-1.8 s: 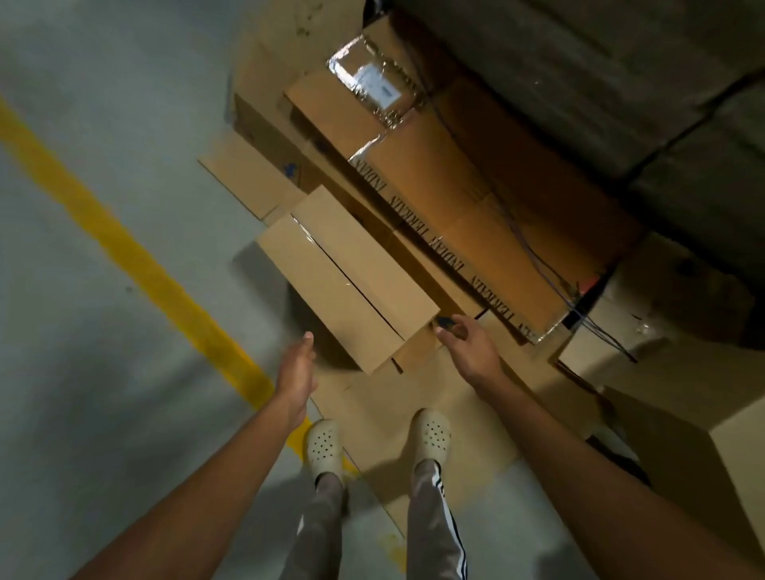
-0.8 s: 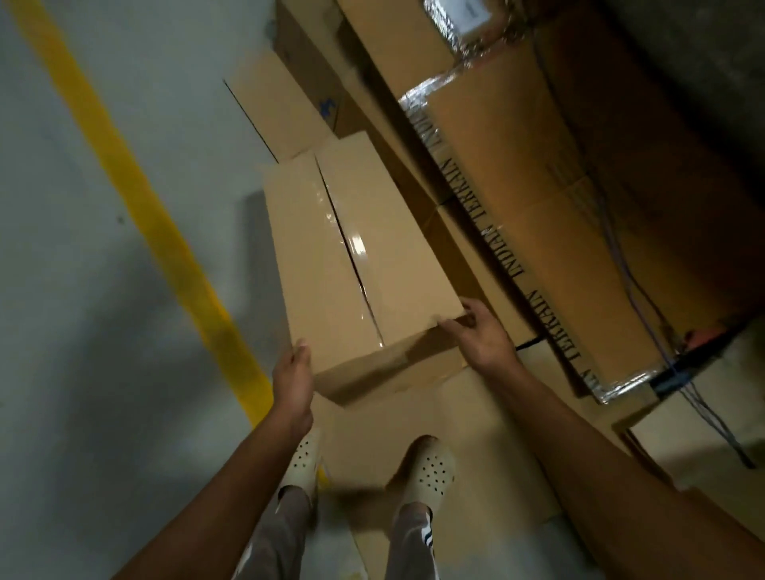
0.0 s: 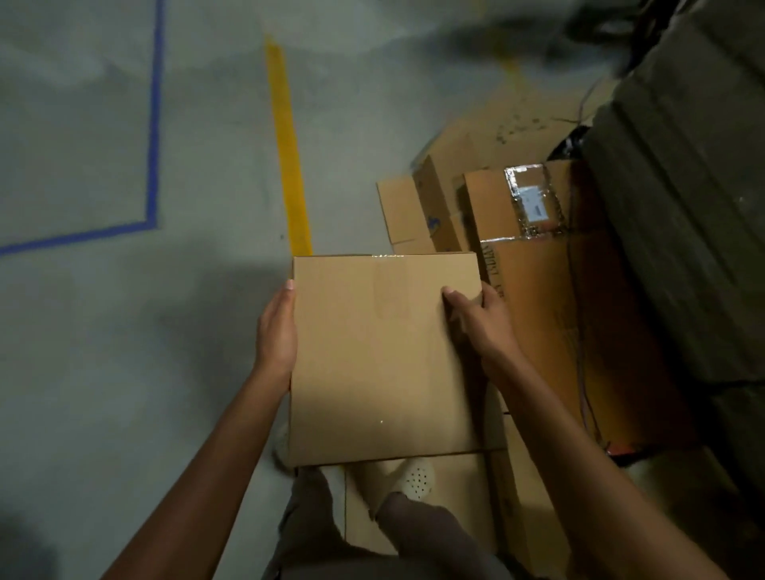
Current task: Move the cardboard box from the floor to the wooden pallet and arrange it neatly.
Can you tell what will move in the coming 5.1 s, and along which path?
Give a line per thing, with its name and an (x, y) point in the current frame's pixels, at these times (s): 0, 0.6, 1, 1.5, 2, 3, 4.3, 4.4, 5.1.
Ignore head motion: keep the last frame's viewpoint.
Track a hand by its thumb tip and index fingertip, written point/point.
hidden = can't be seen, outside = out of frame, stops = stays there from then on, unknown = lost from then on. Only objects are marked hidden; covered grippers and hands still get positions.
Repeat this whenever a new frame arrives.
taped brown cardboard box: (388, 356) (112, 358) outside outside outside outside outside outside outside
left hand: (284, 282)/(305, 289) outside outside outside outside outside outside outside outside
right hand: (442, 282)/(457, 278) (9, 247)/(51, 236) outside outside outside outside outside outside outside

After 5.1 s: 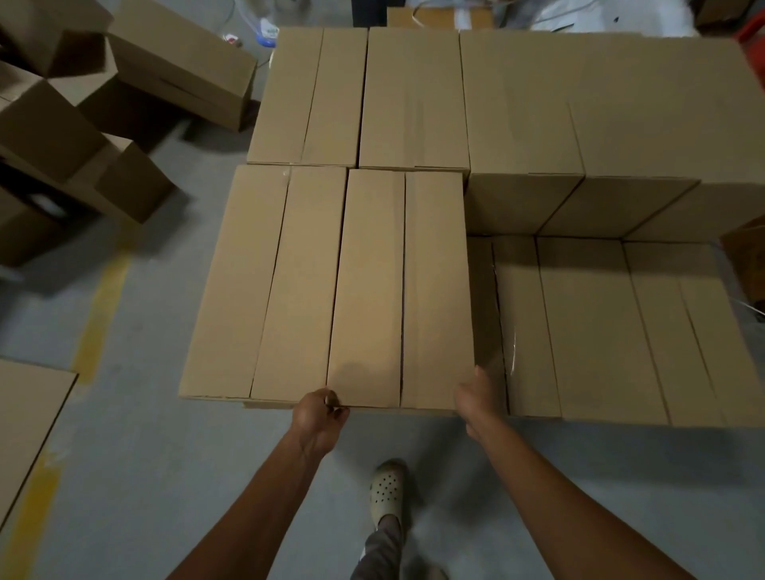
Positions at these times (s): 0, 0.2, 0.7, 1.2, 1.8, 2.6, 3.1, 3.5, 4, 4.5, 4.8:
taped brown cardboard box: (403, 289) (402, 289) (407, 305) (385, 313) stops
left hand: (337, 404)/(334, 399) (330, 393)/(335, 393) (336, 398)/(311, 364) unknown
right hand: (463, 393)/(475, 369) (461, 397)/(470, 374) (466, 416)/(492, 363) unknown

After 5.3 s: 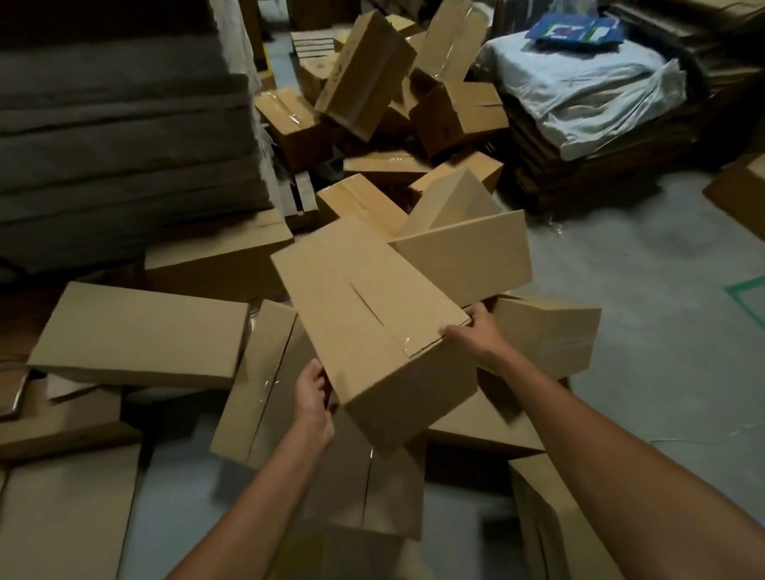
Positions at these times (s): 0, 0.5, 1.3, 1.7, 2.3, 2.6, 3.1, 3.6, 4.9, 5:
taped brown cardboard box: (373, 329) (346, 367) outside outside hidden hidden hidden hidden hidden hidden
left hand: (320, 358)/(336, 360) (186, 269)/(206, 249) unknown
right hand: (438, 329)/(458, 318) (357, 339)/(427, 328) unknown

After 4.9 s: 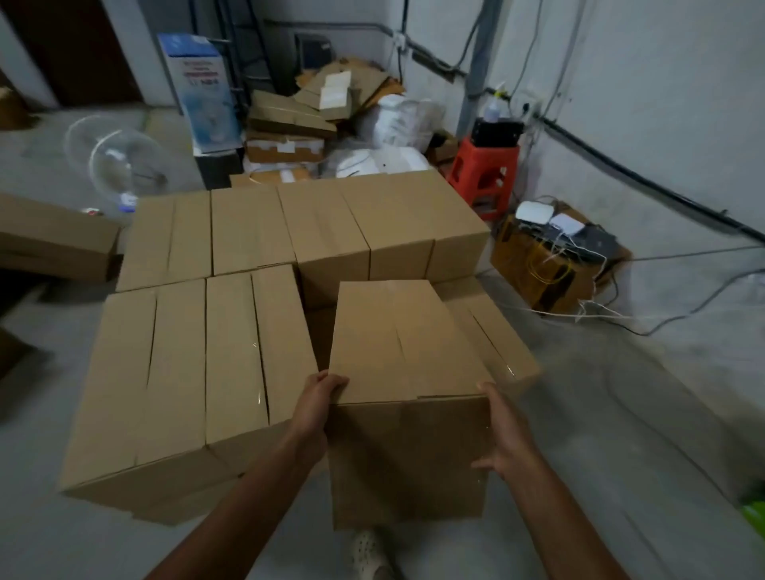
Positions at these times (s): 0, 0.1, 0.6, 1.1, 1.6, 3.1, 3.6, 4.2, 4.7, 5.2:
taped brown cardboard box: (406, 389) (403, 376) (376, 343) (364, 350) (351, 327) (363, 325) stops
taped brown cardboard box: (143, 383) (143, 383) (143, 383) (143, 383) (143, 383) (143, 383) (155, 380) (168, 378) (152, 366) (152, 366)
left hand: (343, 373)/(341, 371) (343, 360)/(341, 359) (337, 379)/(348, 381) (322, 427)/(346, 426) (309, 394)/(322, 391) (205, 427)/(211, 429) (82, 425)/(73, 433) (96, 418)/(101, 424) (272, 385)/(259, 370) (343, 406)/(321, 380)
right hand: (474, 378)/(481, 393) (464, 362)/(473, 376) (437, 358)/(440, 355) (426, 382)/(429, 390) (410, 370)/(411, 365) (296, 400)/(290, 375) (196, 392)/(228, 358) (209, 389)/(238, 354) (309, 374)/(313, 361) (360, 411)/(353, 373)

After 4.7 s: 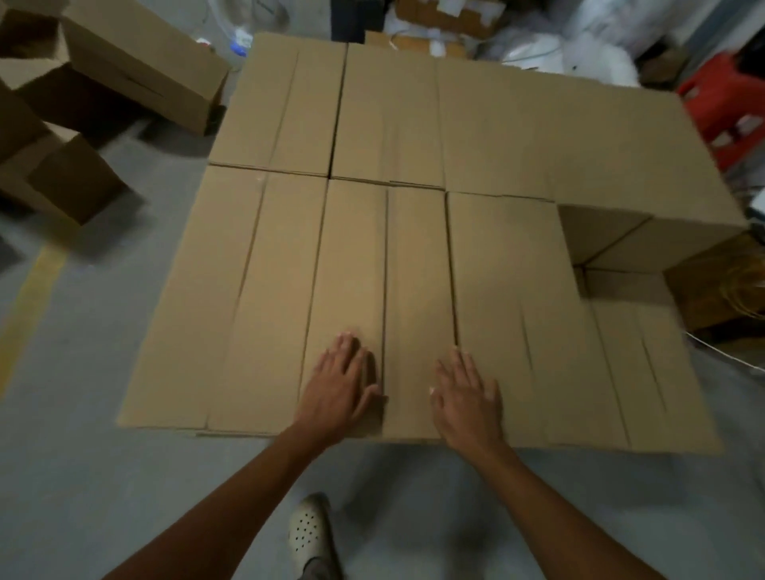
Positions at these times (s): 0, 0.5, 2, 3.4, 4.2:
left hand: (387, 386)/(369, 346) (471, 443)/(444, 386) outside outside outside
right hand: (441, 385)/(444, 359) (488, 452)/(494, 394) outside outside outside

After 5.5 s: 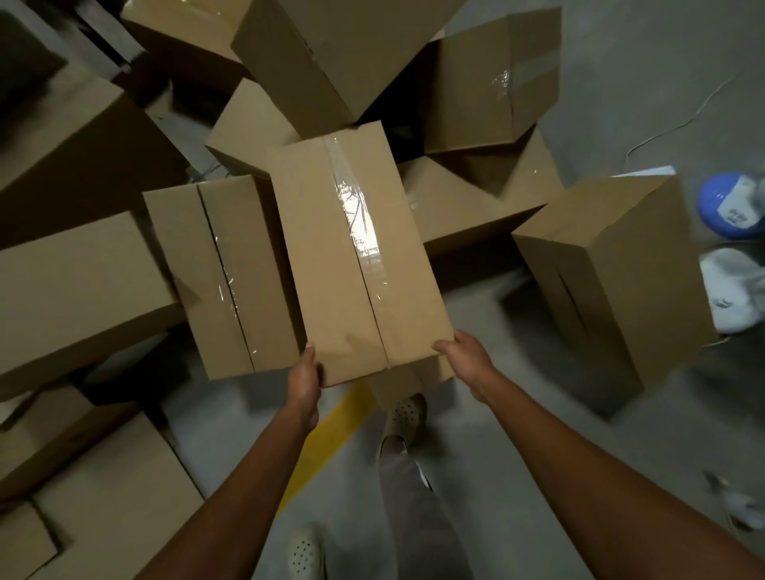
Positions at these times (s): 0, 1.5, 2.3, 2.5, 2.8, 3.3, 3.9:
taped brown cardboard box: (359, 254) outside hidden hidden hidden hidden hidden

